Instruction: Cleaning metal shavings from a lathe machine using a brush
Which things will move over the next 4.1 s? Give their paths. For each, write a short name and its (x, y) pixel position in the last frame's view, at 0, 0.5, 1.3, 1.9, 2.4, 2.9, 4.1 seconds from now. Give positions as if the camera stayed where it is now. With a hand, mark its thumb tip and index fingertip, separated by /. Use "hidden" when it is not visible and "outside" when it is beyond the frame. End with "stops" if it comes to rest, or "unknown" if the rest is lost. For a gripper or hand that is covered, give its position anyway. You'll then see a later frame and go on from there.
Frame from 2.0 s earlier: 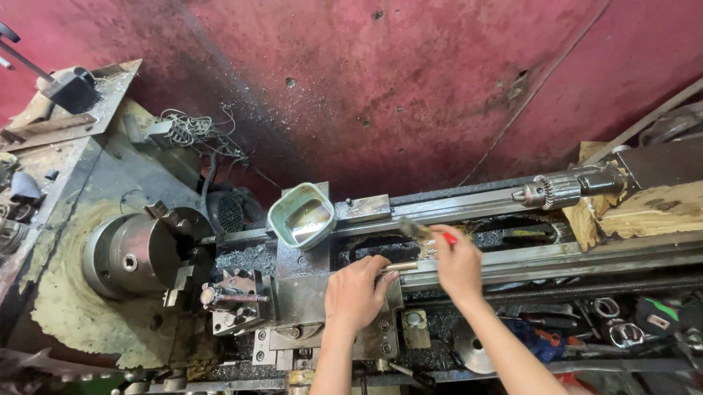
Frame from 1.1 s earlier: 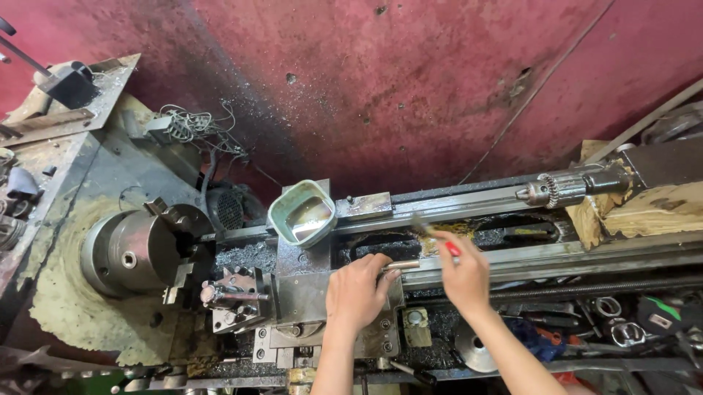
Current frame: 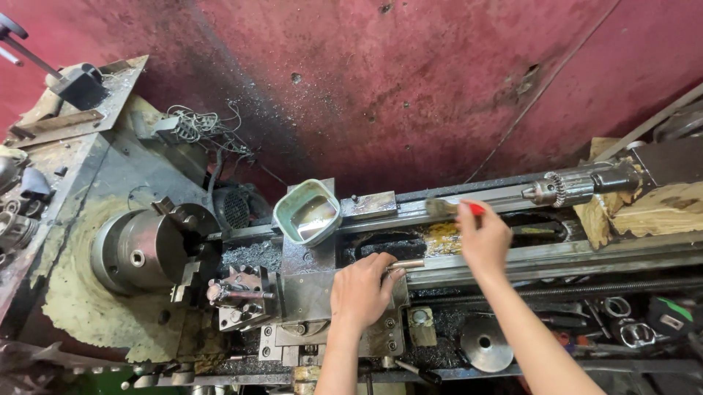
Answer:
small brush with red-tipped wooden handle: (454, 208) (463, 208) (510, 206) (446, 211) (566, 208) (480, 211) (529, 208)
right hand: (466, 206)/(462, 204) (472, 205)/(470, 202) (509, 211)/(509, 204) (455, 213)/(452, 207) (559, 211)/(565, 214) (479, 218)/(479, 210) (528, 216)/(529, 209)

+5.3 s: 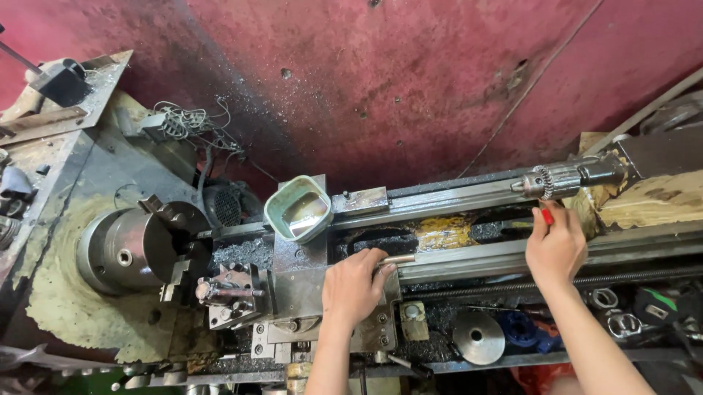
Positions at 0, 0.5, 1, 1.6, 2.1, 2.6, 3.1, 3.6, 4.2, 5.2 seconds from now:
small brush with red-tipped wooden handle: (543, 206) (426, 217) (488, 225) (495, 227) (472, 231) (461, 249) (418, 251) (482, 249) (584, 248) (494, 272)
right hand: (538, 210)/(543, 207) (434, 226)/(428, 216) (501, 230)/(498, 222) (497, 239)/(497, 229) (483, 238)/(479, 229) (479, 248)/(471, 244) (426, 248)/(422, 250) (496, 253)/(491, 246) (593, 253)/(595, 246) (504, 279)/(501, 270)

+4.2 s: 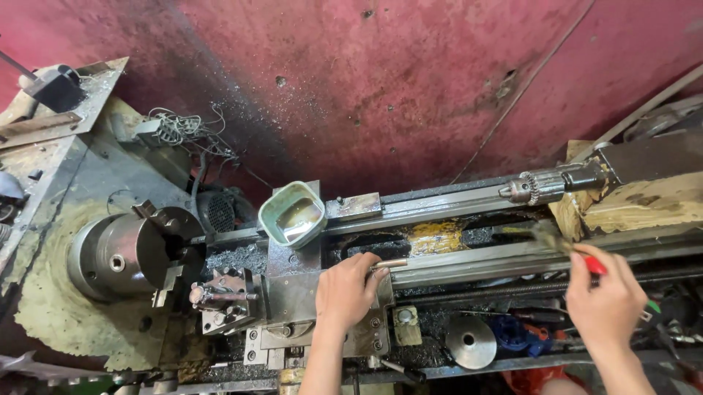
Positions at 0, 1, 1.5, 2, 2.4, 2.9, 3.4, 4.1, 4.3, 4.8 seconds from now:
small brush with red-tipped wooden handle: (569, 249) (483, 274) (568, 262) (442, 272) (401, 264) (519, 262) (509, 268) (515, 266) (581, 261) (694, 251)
right hand: (577, 254)/(579, 247) (493, 280)/(490, 272) (567, 273)/(574, 263) (445, 280)/(445, 270) (413, 267)/(407, 261) (531, 265)/(531, 258) (511, 282)/(514, 272) (532, 269)/(528, 264) (598, 268)/(596, 261) (698, 287)/(698, 268)

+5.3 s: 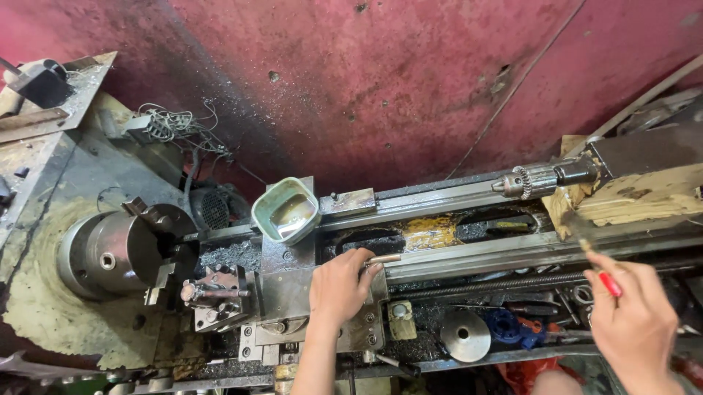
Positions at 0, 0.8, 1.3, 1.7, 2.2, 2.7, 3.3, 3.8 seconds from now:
small brush with red-tipped wooden handle: (590, 251) (545, 229) (549, 229) (558, 237) (554, 219) (577, 221) (613, 187) (609, 220)
right hand: (595, 272)/(599, 254) (547, 234)/(547, 218) (550, 232)/(550, 222) (562, 238)/(568, 233) (556, 227)/(562, 221) (581, 233)/(585, 223) (622, 209)/(620, 195) (618, 230)/(618, 221)

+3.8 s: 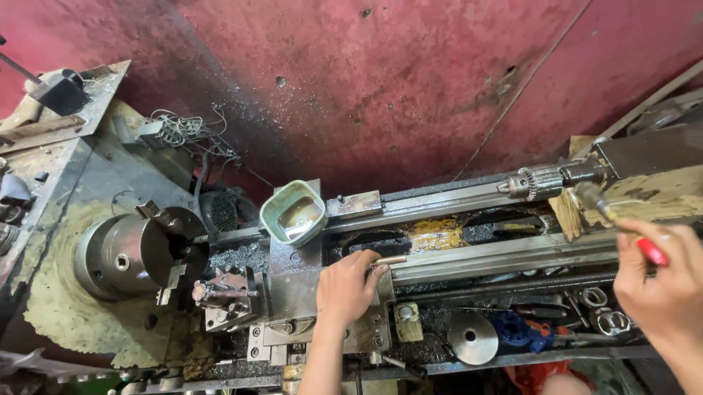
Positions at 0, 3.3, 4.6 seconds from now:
small brush with red-tipped wooden handle: (617, 221) hidden (663, 224)

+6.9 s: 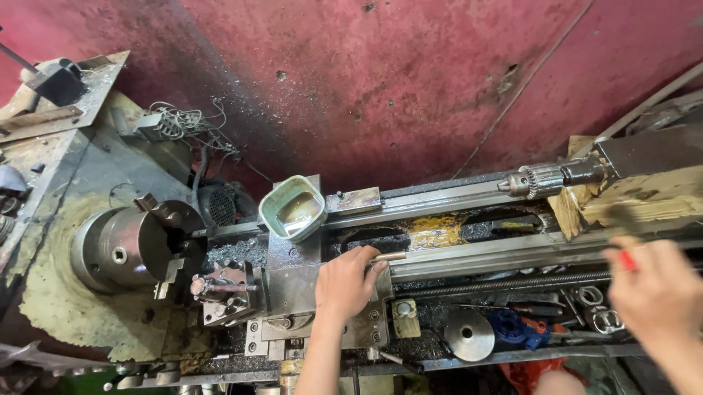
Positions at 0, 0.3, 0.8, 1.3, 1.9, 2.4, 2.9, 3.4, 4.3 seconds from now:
small brush with red-tipped wooden handle: (618, 244) (608, 246) (597, 247) (621, 243) (644, 239) (629, 243) (581, 245) (557, 259) (489, 265)
right hand: (616, 248)/(617, 244) (614, 257)/(613, 248) (595, 252)/(600, 244) (694, 265)/(673, 261) (684, 258)/(664, 255) (656, 244)/(638, 242) (586, 257)/(587, 249) (549, 270)/(555, 261) (487, 274)/(489, 267)

